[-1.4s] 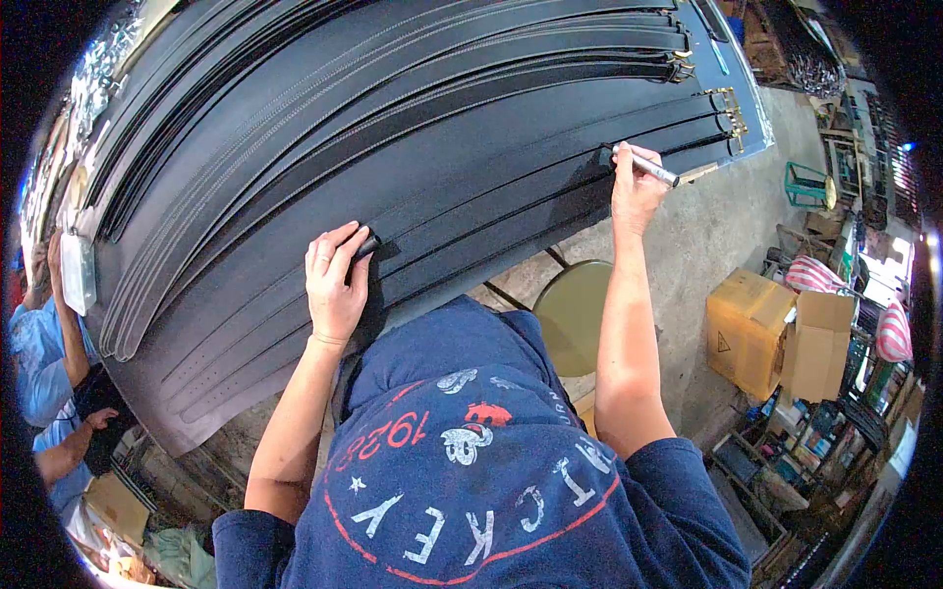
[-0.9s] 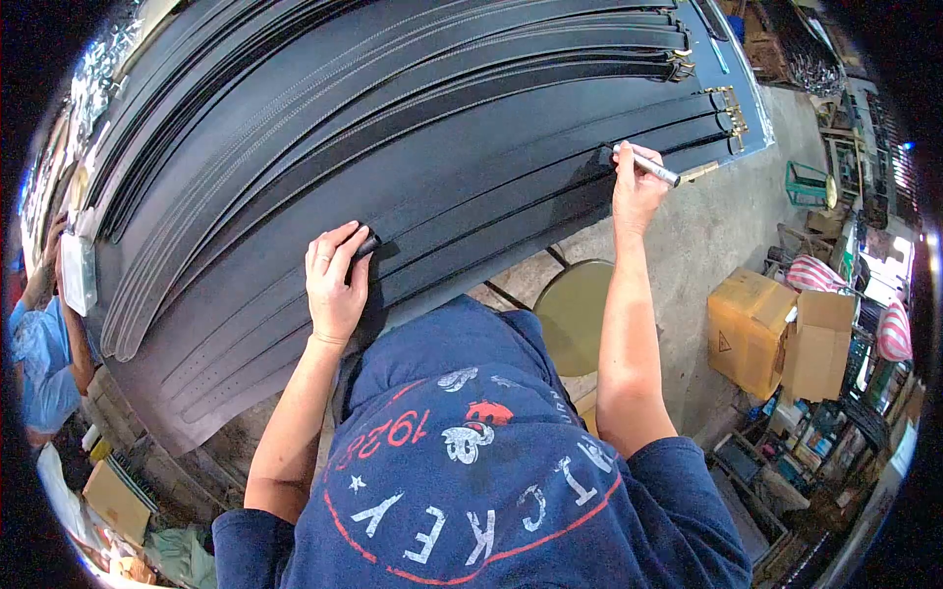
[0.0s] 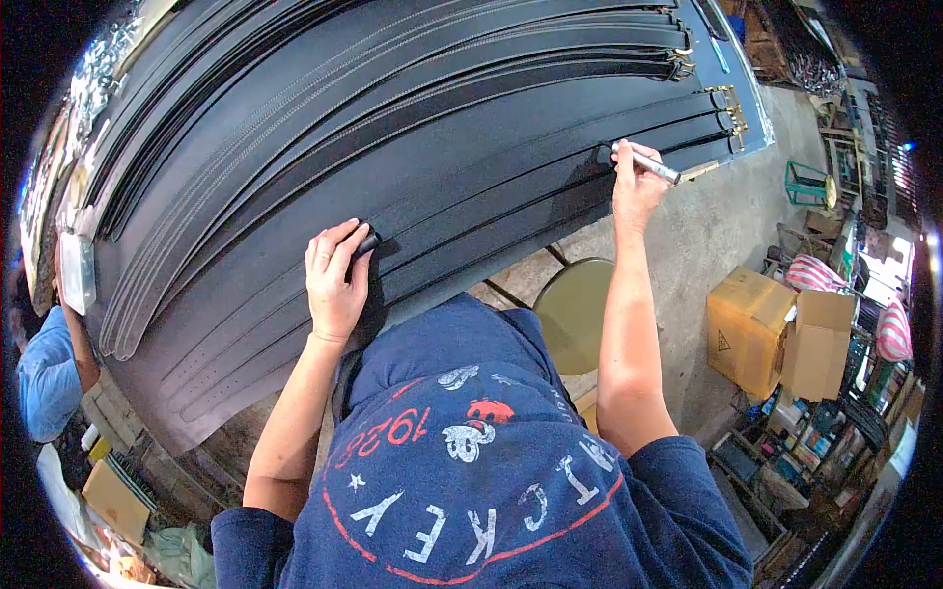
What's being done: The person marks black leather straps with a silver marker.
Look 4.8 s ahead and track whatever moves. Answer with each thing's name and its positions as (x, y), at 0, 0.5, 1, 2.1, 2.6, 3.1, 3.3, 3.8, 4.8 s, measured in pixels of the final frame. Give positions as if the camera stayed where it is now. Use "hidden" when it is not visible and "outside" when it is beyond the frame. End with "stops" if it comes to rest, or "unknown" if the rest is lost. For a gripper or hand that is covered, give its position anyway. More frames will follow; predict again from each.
silver marker: (648, 163) (646, 163) (645, 163) (633, 157) (619, 148) (619, 140) (621, 142) (636, 163) (631, 167)

